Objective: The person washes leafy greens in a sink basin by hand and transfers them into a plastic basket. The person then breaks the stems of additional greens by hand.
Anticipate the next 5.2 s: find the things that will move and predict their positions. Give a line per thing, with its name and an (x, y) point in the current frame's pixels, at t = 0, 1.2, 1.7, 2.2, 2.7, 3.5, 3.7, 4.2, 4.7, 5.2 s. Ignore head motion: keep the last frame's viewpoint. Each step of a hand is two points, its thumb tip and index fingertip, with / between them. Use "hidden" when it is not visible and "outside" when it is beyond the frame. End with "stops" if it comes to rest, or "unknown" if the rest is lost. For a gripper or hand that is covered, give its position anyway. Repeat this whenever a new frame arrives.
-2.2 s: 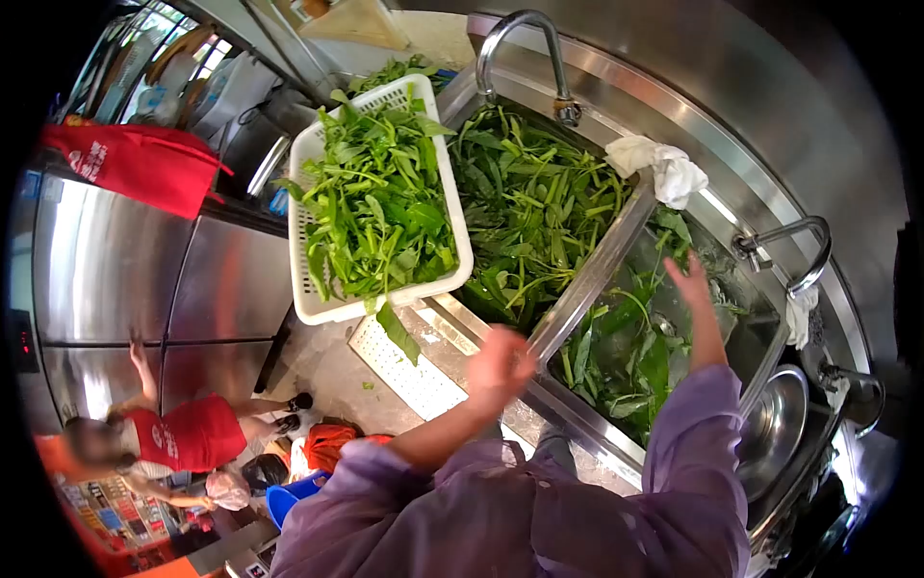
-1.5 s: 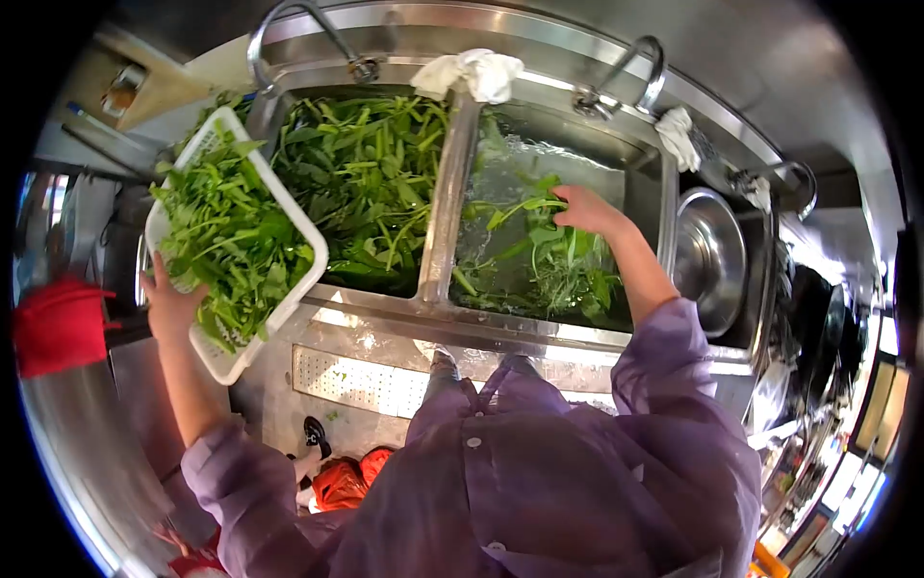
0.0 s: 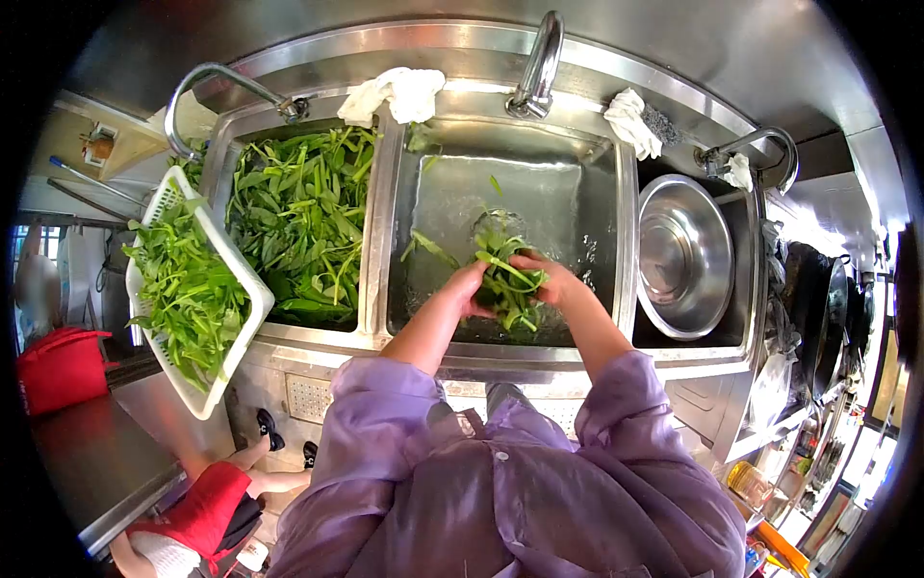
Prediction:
bunch of leafy greens: (508, 277) (135, 305) hidden hidden hidden hidden hidden hidden hidden hidden
small bunch of leafy greens: hidden hidden (453, 303) (470, 277) (337, 201) hidden hidden hidden hidden hidden
few green leaves and stems: hidden hidden hidden (426, 175) (426, 175) (416, 156) (429, 153) (540, 163) (473, 199) hidden
green stem piece: hidden hidden hidden hidden hidden hidden hidden (479, 313) (474, 284) (99, 314)
left hand: (490, 259)/(503, 271) (111, 309)/(119, 297) (197, 304)/(180, 280) (434, 327)/(434, 320) (350, 256)/(362, 241) (161, 331)/(157, 333) (218, 301)/(214, 298) (468, 297)/(448, 258) (468, 302)/(456, 301) (111, 329)/(121, 311)
right hand: (511, 257)/(507, 254) (129, 302)/(139, 260) (461, 244)/(475, 229) (453, 263)/(454, 261) (342, 221)/(346, 200) (426, 153)/(443, 155) (413, 161)/(417, 165) (538, 145)/(537, 150) (480, 212)/(492, 204) (177, 321)/(173, 290)

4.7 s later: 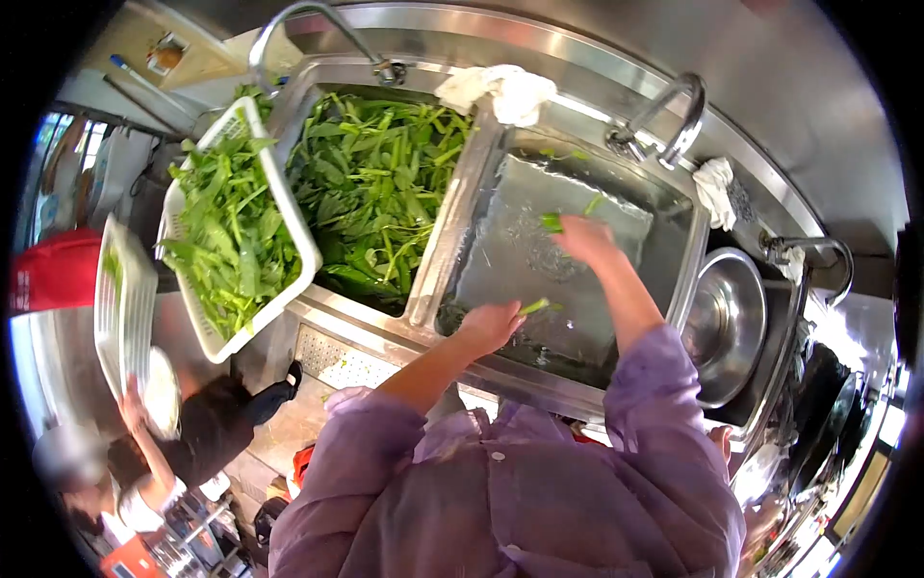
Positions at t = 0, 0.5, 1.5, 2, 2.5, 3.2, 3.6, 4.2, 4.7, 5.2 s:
green stem piece: (533, 308) (130, 245) hidden hidden hidden hidden hidden hidden hidden hidden
left hand: (522, 322)/(510, 318) (141, 262)/(156, 244) (213, 272)/(205, 258) (201, 302)/(187, 302) (205, 312)/(207, 304) stops
right hand: (556, 238)/(568, 232) (218, 269)/(221, 235) (577, 317)/(571, 306) (187, 261)/(191, 233) (610, 325)/(616, 339) (475, 243)/(470, 244) (350, 204)/(357, 207) (609, 166)/(607, 164) (585, 154)/(583, 166) (534, 290)/(535, 302)

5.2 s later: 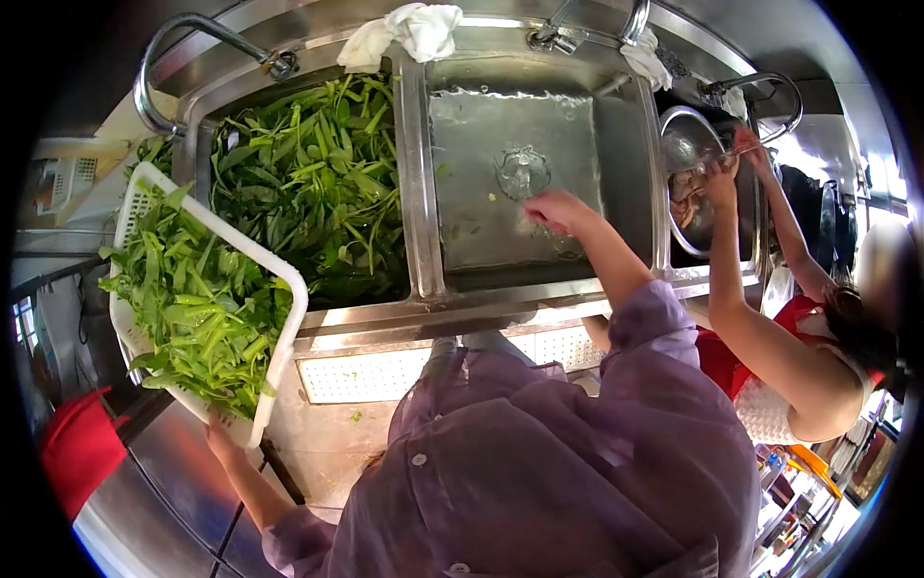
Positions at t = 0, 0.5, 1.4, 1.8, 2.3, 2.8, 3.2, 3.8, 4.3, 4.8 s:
white plastic basket: (205, 303) (207, 302) (231, 318) (255, 310) (292, 294) (287, 308) (284, 313) (282, 302) (280, 289) (276, 293)
left hand: (211, 405)/(210, 400) (211, 405)/(211, 399) (249, 375)/(262, 374) (298, 336)/(307, 335) (281, 358)/(293, 354) (291, 364)/(303, 362) (293, 364)/(307, 360) (244, 365)/(239, 347) (236, 366)/(231, 347) (234, 366)/(230, 347)
right hand: (522, 208)/(527, 219) (438, 173)/(446, 181) (548, 445)/(541, 449) outside outside (554, 508)/(546, 507) (552, 466)/(545, 469) (468, 374)/(479, 363) (373, 241)/(373, 197) (398, 208)/(395, 192)

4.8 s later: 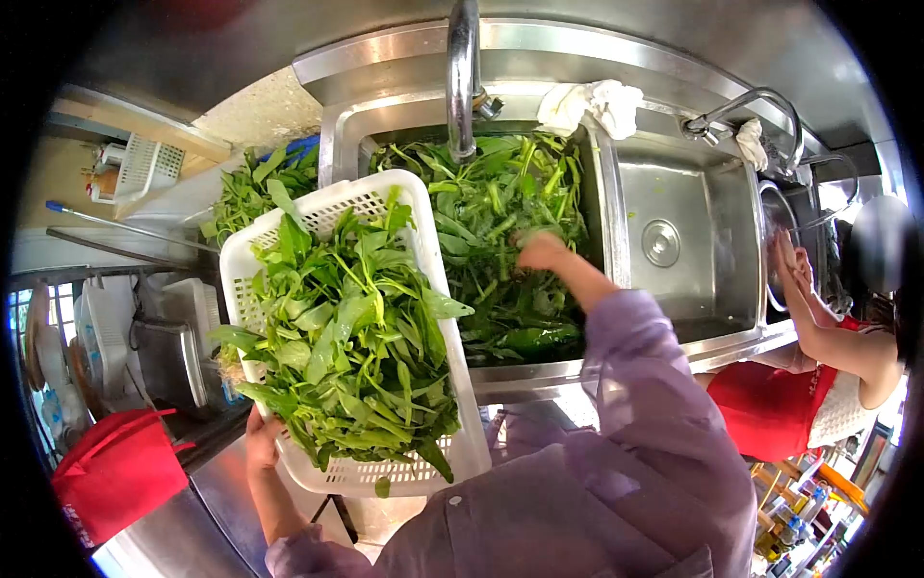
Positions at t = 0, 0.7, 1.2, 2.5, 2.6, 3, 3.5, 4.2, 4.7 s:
bunch of leafy greens: hidden (517, 237) (557, 233) (686, 209) (686, 209) (686, 209) hidden hidden hidden
bunch of leafy greens: hidden hidden hidden (523, 209) (518, 212) (570, 213) (673, 190) hidden hidden
right hand: (526, 261)/(518, 242) (505, 269)/(502, 250) (565, 235)/(563, 221) (512, 246)/(518, 228) (518, 232)/(520, 222) (605, 184)/(596, 153) (614, 203)/(622, 183) (531, 290)/(532, 277) (507, 279)/(509, 240)

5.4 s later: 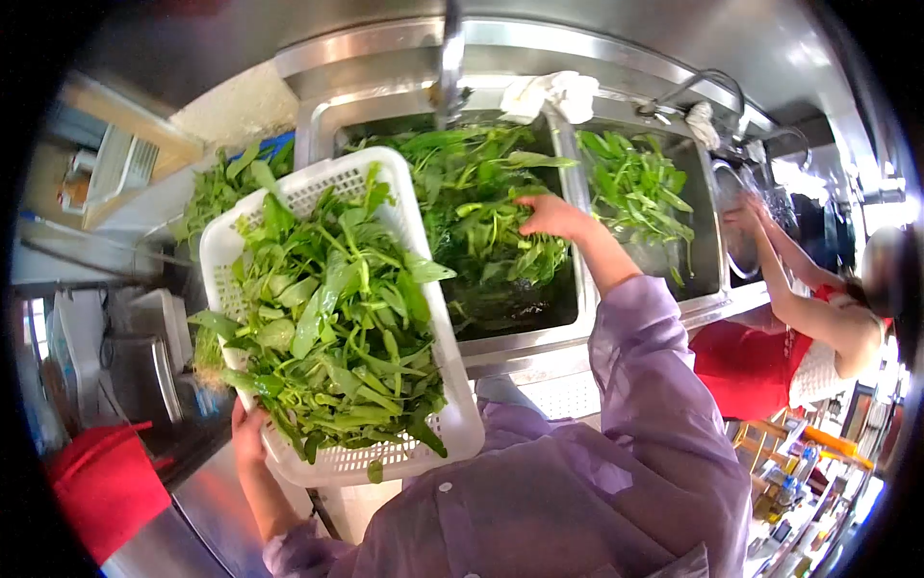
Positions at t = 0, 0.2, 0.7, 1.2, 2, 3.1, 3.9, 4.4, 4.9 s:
bunch of leafy greens: (508, 231) (594, 185) (640, 183) (640, 183) hidden hidden hidden hidden hidden
bunch of leafy greens: hidden hidden hidden hidden hidden (502, 208) (546, 238) (698, 224) (660, 224)
right hand: (523, 232)/(515, 203) (622, 186)/(624, 150) (513, 177)/(532, 173) (433, 264)/(418, 234) (553, 174)/(543, 151) (457, 287)/(424, 264) (564, 231)/(556, 200) (735, 209)/(731, 187) (511, 257)/(522, 209)

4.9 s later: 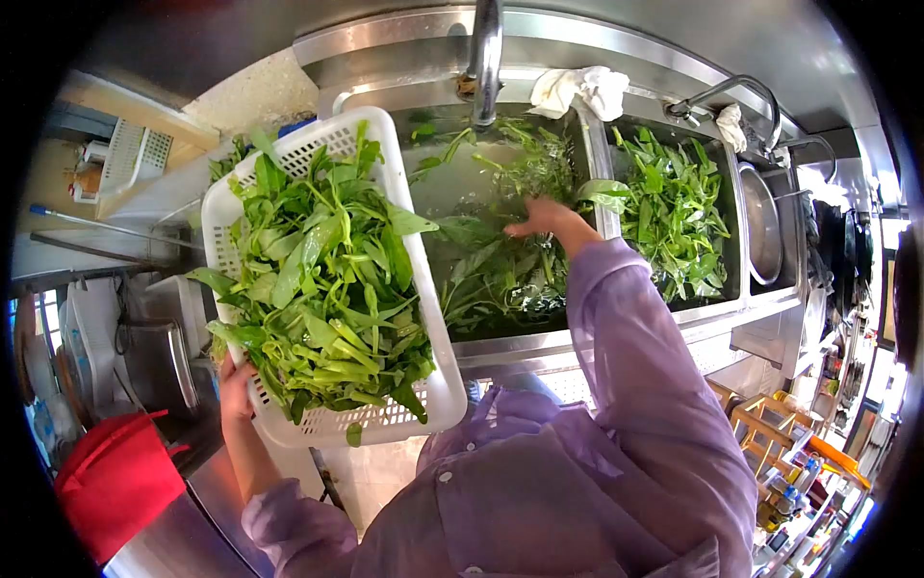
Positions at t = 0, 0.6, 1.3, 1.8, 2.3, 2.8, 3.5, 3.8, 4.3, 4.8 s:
bunch of leafy greens: hidden (528, 280) (678, 187) hidden hidden hidden hidden hidden hidden hidden
bunch of leafy greens: hidden hidden hidden hidden (533, 312) (644, 208) hidden hidden hidden hidden
small bunch of leafy greens: hidden hidden hidden hidden hidden hidden (437, 175) (421, 213) (460, 306) (683, 166)
left hand: (251, 365)/(244, 337) (251, 367)/(246, 340) (253, 367)/(249, 340) (252, 365)/(246, 338) (253, 366)/(246, 337) (252, 367)/(247, 341) (258, 370)/(253, 345) (262, 370)/(258, 353) (263, 372)/(254, 340) (259, 372)/(254, 347)
right hand: (510, 230)/(525, 184) (525, 300)/(526, 293) (705, 196)/(703, 169) (528, 212)/(539, 193) (518, 327)/(527, 307) (668, 233)/(661, 199) (437, 141)/(437, 122) (408, 211)/(411, 188) (456, 327)/(440, 306) (682, 158)/(682, 138)

